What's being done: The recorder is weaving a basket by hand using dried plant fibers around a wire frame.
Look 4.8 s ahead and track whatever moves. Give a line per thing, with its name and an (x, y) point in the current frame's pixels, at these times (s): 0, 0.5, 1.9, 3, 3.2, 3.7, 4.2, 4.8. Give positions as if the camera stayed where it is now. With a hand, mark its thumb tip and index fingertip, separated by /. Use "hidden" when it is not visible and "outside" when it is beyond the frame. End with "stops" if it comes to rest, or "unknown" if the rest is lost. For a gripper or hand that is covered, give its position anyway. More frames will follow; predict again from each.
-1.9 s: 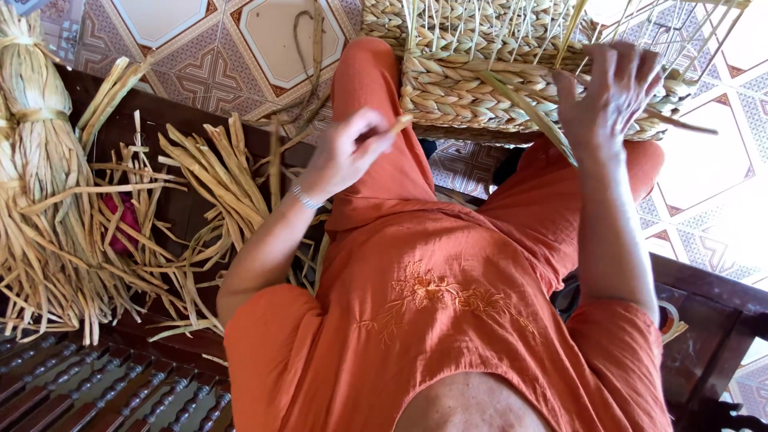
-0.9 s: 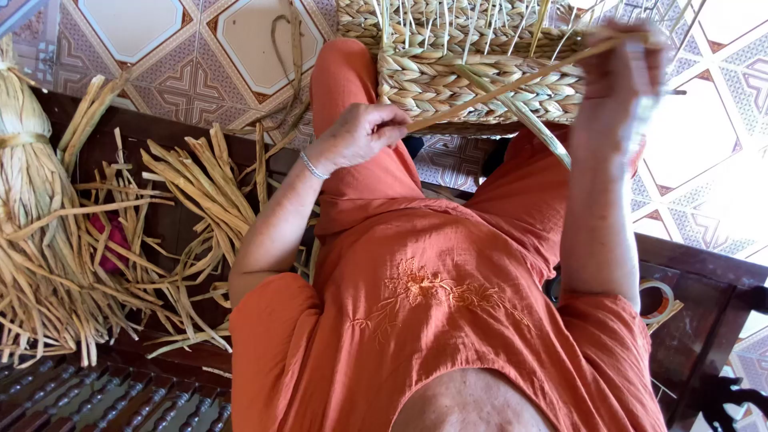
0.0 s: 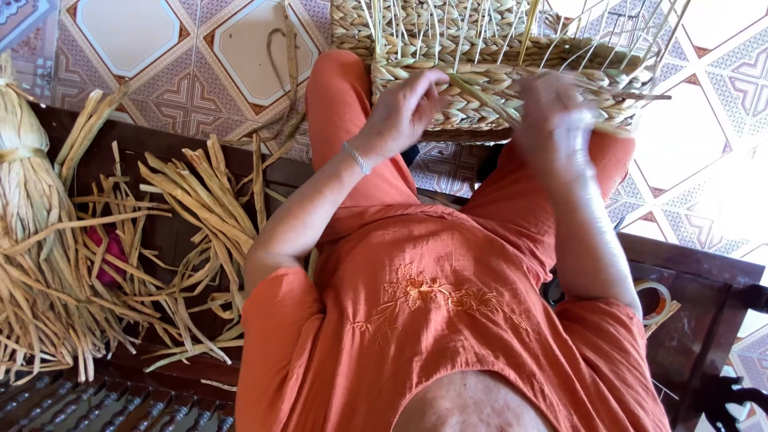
dried fiber strand: (528, 86) (504, 95) (495, 87) (519, 112) (528, 82) (527, 135) (519, 119) (556, 105)
left hand: (448, 102)/(448, 90) (476, 91)/(479, 73) (454, 83)/(455, 80) (474, 64)/(477, 71) (466, 75)/(484, 68) (484, 77)/(487, 62) (467, 68)/(475, 60) (476, 54)/(492, 52)
right hand: (539, 96)/(525, 93) (509, 95)/(513, 96) (473, 74)/(479, 72) (499, 110)/(512, 104) (521, 77)/(526, 84) (529, 60)/(528, 60) (501, 69)/(522, 79) (511, 112)/(520, 88)

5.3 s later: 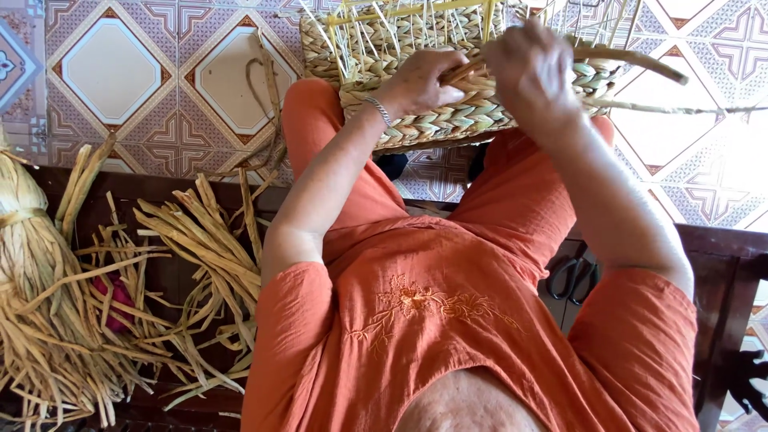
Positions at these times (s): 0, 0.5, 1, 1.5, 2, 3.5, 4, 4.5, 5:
woven wire-frame basket: (475, 72) (478, 70) (476, 70) (469, 70) (466, 71) (463, 73) (460, 72) stops
dried fiber strand: (564, 55) (546, 75) (545, 104) (545, 64) hidden hidden hidden hidden hidden
left hand: (465, 97)/(458, 80) (467, 78)/(461, 69) (457, 59)/(455, 48) (469, 66)/(470, 64) (466, 48)/(460, 26) (483, 54)/(468, 71) (475, 58)/(470, 54) stops
right hand: (493, 47)/(495, 55) (483, 69)/(493, 62) (482, 77)/(505, 84) (515, 98)/(529, 96) (499, 43)/(495, 46) (524, 52)/(514, 56) (507, 68)/(505, 75) (541, 79)/(530, 80) (596, 99)/(588, 103)

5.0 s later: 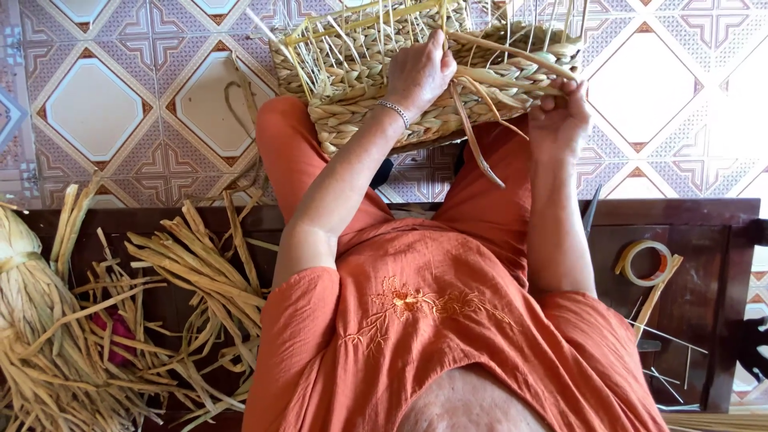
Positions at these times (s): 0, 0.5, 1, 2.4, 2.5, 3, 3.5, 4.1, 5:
woven wire-frame basket: (432, 67) (428, 70) (429, 74) (422, 89) stops
left hand: (447, 50)/(440, 48) (439, 64)/(432, 49) (321, 94)/(298, 80) (436, 91)/(441, 93) (435, 92)/(443, 92) (447, 127)/(447, 104) (441, 106)/(442, 102) (447, 86)/(458, 68) (467, 107)/(460, 104)
right hand: (573, 82)/(565, 87) (616, 56)/(606, 57) (613, 52)/(602, 58) (424, 145)/(438, 112) (431, 144)/(439, 112) (472, 95)/(461, 96) (465, 108)/(474, 109) (463, 137)/(475, 131) (504, 100)/(508, 109)

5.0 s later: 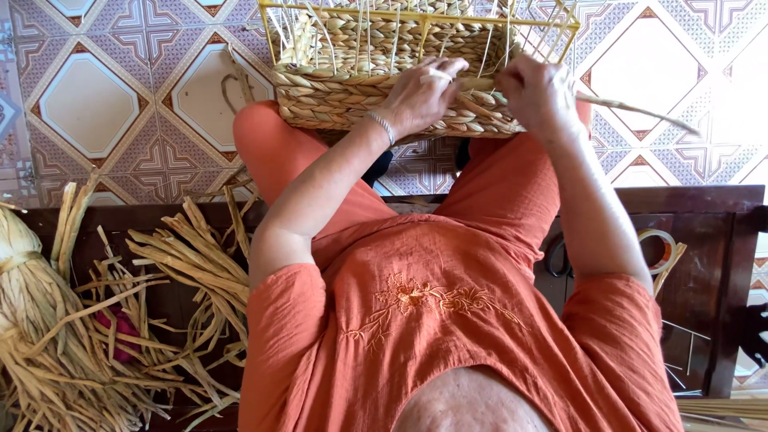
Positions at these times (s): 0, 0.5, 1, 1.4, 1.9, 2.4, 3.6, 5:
left hand: (463, 83)/(456, 81) (453, 70)/(449, 72) (456, 67)/(461, 63) (457, 86)/(472, 78) (468, 102)/(462, 96) (465, 83)/(462, 84) (174, 254)/(122, 262) (212, 210)/(207, 213)
right hand: (500, 75)/(505, 84) (476, 90)/(497, 89) (472, 116)/(481, 86) (481, 107)/(471, 95) (480, 75)/(483, 87) (487, 76)/(507, 78) (490, 73)/(504, 81) (510, 69)/(521, 75)

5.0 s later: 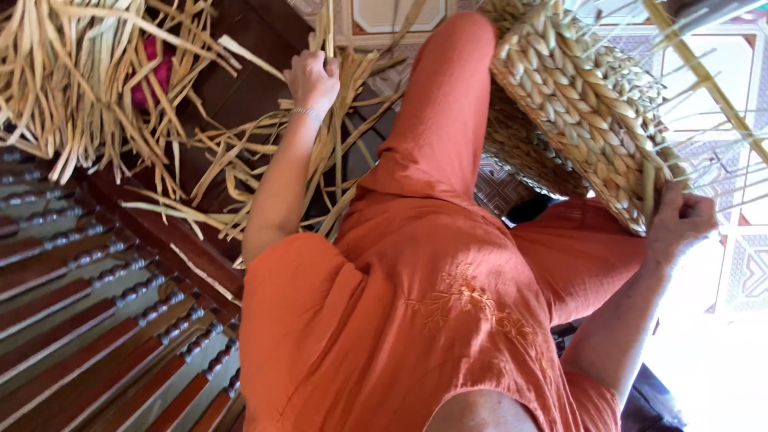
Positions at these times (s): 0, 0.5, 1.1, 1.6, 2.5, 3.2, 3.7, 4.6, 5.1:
woven wire-frame basket: (600, 108) (668, 98) (618, 109) (642, 96) (649, 100) (639, 98) (633, 92) (619, 84) (633, 88)
dried fiber strand: (325, 34) (599, 160) (669, 321) (698, 227) (693, 234) (761, 194) (725, 225) (696, 245) (717, 240)
left hand: (337, 66)/(329, 64) (544, 169)/(548, 166) (643, 145)/(664, 130) (653, 139)/(653, 139) (692, 129)/(711, 137) (632, 168)/(638, 156) (679, 161)/(698, 150) (656, 140)/(667, 145) (649, 164)/(674, 167)
right hand: (675, 192)/(675, 203) (652, 183)/(654, 156) outside (692, 162)/(696, 170) (666, 193)/(698, 196) (737, 164)/(731, 177) (701, 178)/(697, 188) (654, 203)/(691, 198) (723, 180)/(712, 187)

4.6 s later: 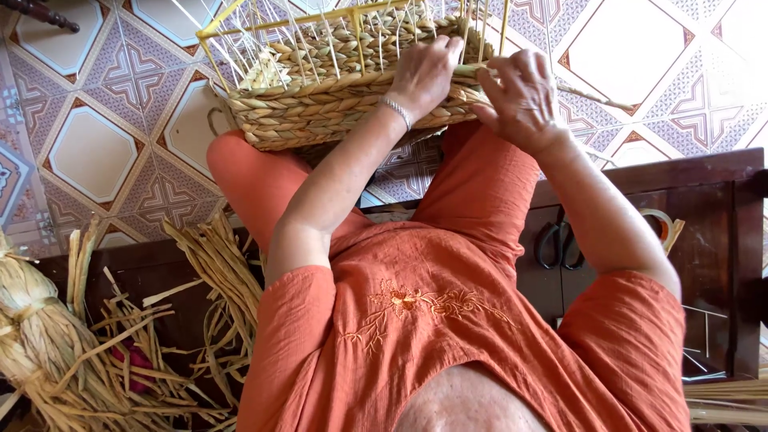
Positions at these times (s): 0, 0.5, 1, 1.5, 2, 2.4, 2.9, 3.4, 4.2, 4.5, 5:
woven wire-frame basket: (358, 72) (357, 73) (357, 73) (354, 75) (349, 75) (352, 76) (351, 73) (350, 69) (368, 77) stops
dried fiber strand: (546, 89) (542, 78) (518, 143) (510, 130) (518, 93) (567, 23) (550, 52) (520, 99) stops
dried fiber strand: hidden hidden hidden hidden hidden hidden hidden hidden (215, 276) (210, 274) (346, 177)
left hand: (441, 55)/(451, 49) (446, 81)/(461, 66) (476, 80)/(461, 66) (450, 55)/(447, 53) (455, 52)/(462, 39) (473, 91)/(470, 66) (470, 66)/(469, 56) (466, 40)/(461, 29) (247, 267)/(224, 269) (239, 269)/(227, 271) (333, 197)/(331, 189)
right hand: (473, 104)/(484, 78) (480, 51)/(482, 61) (481, 63)/(487, 66) (467, 70)/(489, 79) (496, 90)/(504, 86) (496, 36)/(511, 40) (485, 58)/(503, 52) (488, 55)/(502, 59) (500, 51)/(511, 56) (504, 52)/(515, 56) (510, 55)/(520, 49)

